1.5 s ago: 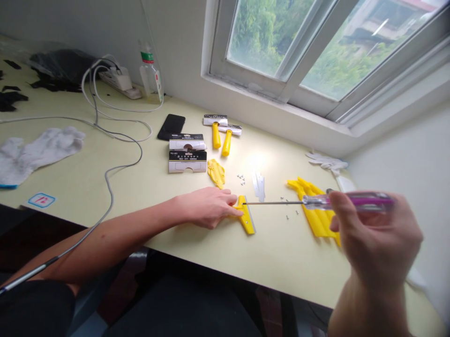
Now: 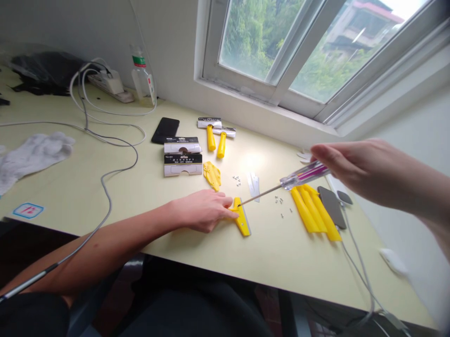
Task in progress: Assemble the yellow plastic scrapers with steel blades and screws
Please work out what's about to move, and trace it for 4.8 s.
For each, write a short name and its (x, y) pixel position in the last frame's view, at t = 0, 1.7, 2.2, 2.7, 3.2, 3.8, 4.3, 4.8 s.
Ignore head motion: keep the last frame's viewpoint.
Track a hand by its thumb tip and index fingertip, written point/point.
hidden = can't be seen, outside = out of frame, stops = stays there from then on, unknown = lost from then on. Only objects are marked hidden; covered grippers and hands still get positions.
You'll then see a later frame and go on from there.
screwdriver with clear purple handle: (290, 182) (289, 180) (294, 182) (321, 175) (329, 191) (328, 193) (386, 197) (352, 204)
yellow plastic scraper handle: (233, 213) (234, 213) (236, 212) (233, 212) (236, 213) (235, 214) (236, 221) (236, 221)
yellow plastic clamp plate: (241, 216) (242, 218) (242, 217) (241, 218) (243, 218) (245, 222) (248, 226) (248, 226)
steel scraper blade: (247, 217) (247, 220) (248, 219) (246, 219) (248, 219) (251, 224) stops
small metal screw: (239, 206) (240, 206) (241, 205) (260, 207) (265, 209) hidden hidden hidden
left hand: (221, 217)/(235, 221) (222, 218)/(237, 222) (222, 218)/(237, 222) (222, 218)/(236, 222) (225, 218)/(238, 221) (244, 220)/(247, 206) (263, 210)/(264, 208) (270, 195)/(266, 198)
right hand: (310, 157)/(310, 168) (303, 172)/(300, 160) (299, 166)/(300, 161) (334, 156)/(335, 154) (351, 172)/(354, 172) (364, 172)/(364, 171) (442, 180)/(438, 173) unknown

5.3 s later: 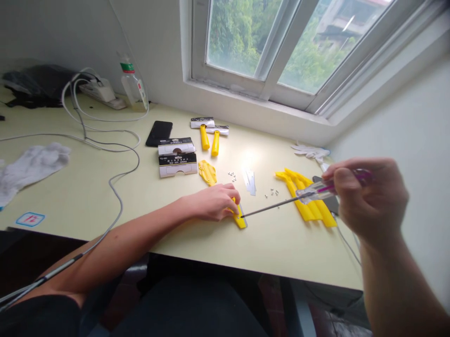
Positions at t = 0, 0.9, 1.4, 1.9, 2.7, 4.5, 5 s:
screwdriver with clear purple handle: (306, 196) (302, 198) (293, 204) (286, 196) (291, 191) (295, 192) (284, 177)
yellow plastic clamp plate: (239, 216) (238, 215) (239, 214) (240, 216) (241, 216) (241, 214) (239, 207)
small metal screw: (240, 217) (240, 217) (239, 217) (239, 217) (239, 216) (239, 214) (237, 207)
left hand: (235, 215)/(240, 219) (234, 215)/(237, 219) (235, 215)/(238, 219) (235, 215)/(239, 219) (235, 215)/(239, 219) (234, 214)/(239, 217) (236, 207)/(236, 209)
right hand: (331, 174)/(341, 169) (331, 176)/(337, 176) (324, 177)/(324, 183) (298, 183)/(295, 176) (303, 174)/(309, 173) (305, 170)/(307, 163) (294, 158)/(289, 142)

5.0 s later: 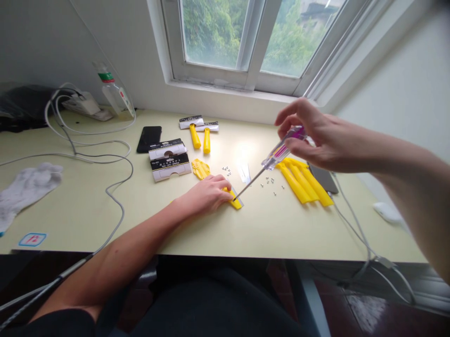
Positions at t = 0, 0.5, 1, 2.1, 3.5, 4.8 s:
screwdriver with clear purple handle: (269, 163) (271, 165) (307, 189) (260, 214) stops
yellow plastic scraper handle: (229, 198) (228, 196) (226, 195) (223, 182) stops
yellow plastic clamp plate: (234, 198) (234, 197) (232, 196) (231, 180) (234, 186) (233, 183)
steel scraper blade: (238, 198) (238, 196) (237, 194) (235, 176) (240, 184) (239, 181)
left hand: (232, 199)/(233, 201) (231, 199)/(232, 201) (226, 195)/(229, 200) (222, 182)/(231, 184) (223, 188)/(231, 192) (224, 187)/(231, 190)
right hand: (277, 143)/(271, 128) (285, 154)/(283, 144) (318, 160)/(327, 161) (278, 223)/(275, 214) (244, 180)/(244, 182) (239, 183)/(237, 180)

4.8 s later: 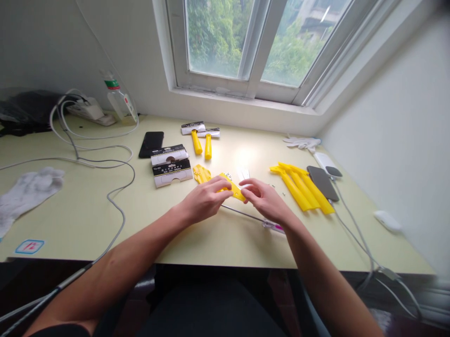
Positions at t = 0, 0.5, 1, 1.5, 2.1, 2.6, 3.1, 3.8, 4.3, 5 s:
screwdriver with clear purple handle: (259, 220) (259, 220) (259, 220) (259, 220) (278, 207) stops
yellow plastic scraper handle: (229, 189) (195, 209) (326, 176) (319, 195) stops
yellow plastic clamp plate: (236, 191) (221, 163) (226, 192) (232, 196) stops
left hand: (227, 195)/(234, 198) (216, 173)/(216, 171) (224, 200)/(224, 203) (214, 206)/(221, 207) (221, 195)/(222, 200) (225, 196)/(229, 202) (227, 204)/(230, 207) (222, 203)/(223, 206) (225, 205)/(223, 211) (231, 174)/(231, 178)
right hand: (242, 191)/(239, 188) (191, 212)/(191, 202) (322, 187)/(326, 186) (288, 199)/(287, 188) (281, 214)/(278, 211) (277, 214)/(274, 212) (275, 215)/(274, 212) (275, 216)/(273, 213) (275, 216)/(272, 213) (276, 215)/(275, 211)

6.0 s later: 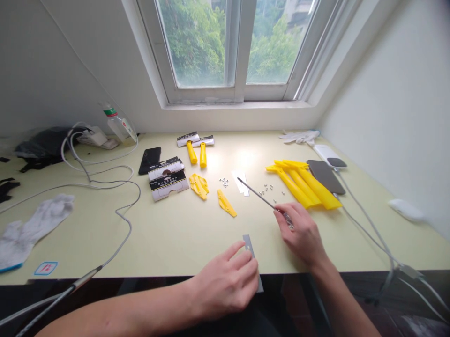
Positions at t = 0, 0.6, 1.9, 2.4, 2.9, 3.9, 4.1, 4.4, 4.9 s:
screwdriver with clear purple handle: (271, 206) (293, 200) (268, 210) (260, 164) (244, 147) (248, 151) stops
yellow plastic clamp plate: (226, 204) (226, 204) (200, 186) stops
steel scraper blade: (252, 260) (243, 188) (237, 179) stops
yellow scraper with steel blade: (203, 154) (203, 154) (203, 154) (203, 154) (203, 154) (216, 151) (214, 173) (223, 177) (224, 179)
black and white cardboard sleeve: (204, 141) (204, 141) (204, 141) (204, 141) (204, 141) (216, 126) (214, 161) (227, 170) (229, 173)
left hand: (253, 281)/(254, 279) (240, 184)/(246, 187) (198, 194)/(211, 192) unknown
right hand: (277, 214)/(275, 210) (294, 209)/(296, 205) (272, 218)/(269, 213) (260, 168)/(261, 169) (242, 146)/(245, 149) (260, 164)/(257, 161) (254, 172)/(253, 165) (253, 170)/(253, 166) (246, 170)/(246, 167)

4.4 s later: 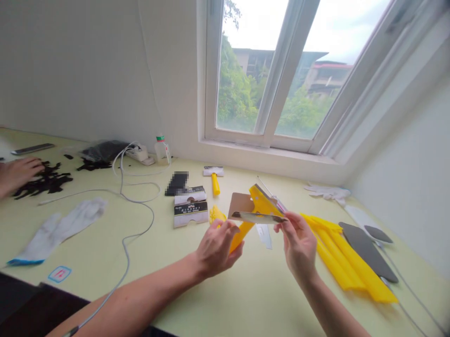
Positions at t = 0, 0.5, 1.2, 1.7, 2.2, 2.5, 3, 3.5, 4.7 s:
screwdriver with clear purple handle: (273, 196) (273, 196) (273, 196) (273, 196) (273, 196) (273, 196) (272, 196) (325, 183) (276, 201)
yellow scraper with steel blade: (249, 219) (249, 222) (274, 219) (277, 218) (251, 241) (240, 237) (243, 249) (237, 275) (245, 258)
black and white cardboard sleeve: (252, 212) (254, 216) (252, 240) (191, 192) (195, 192) (188, 194) stops
left hand: (240, 240)/(241, 232) (243, 243)/(240, 220) (241, 249)/(243, 255) (187, 189)/(190, 182) (193, 191)/(194, 192) (242, 251)/(245, 236) (230, 258)/(241, 252) (235, 273)/(236, 266) (240, 264)/(251, 258)
right hand: (282, 221)/(281, 215) (274, 218)/(274, 214) (303, 214)/(301, 212) (306, 207)/(303, 213) (270, 218)/(270, 224) (271, 218)/(263, 219) (279, 209)/(284, 211) (354, 160)/(345, 161) (282, 182)/(277, 169)

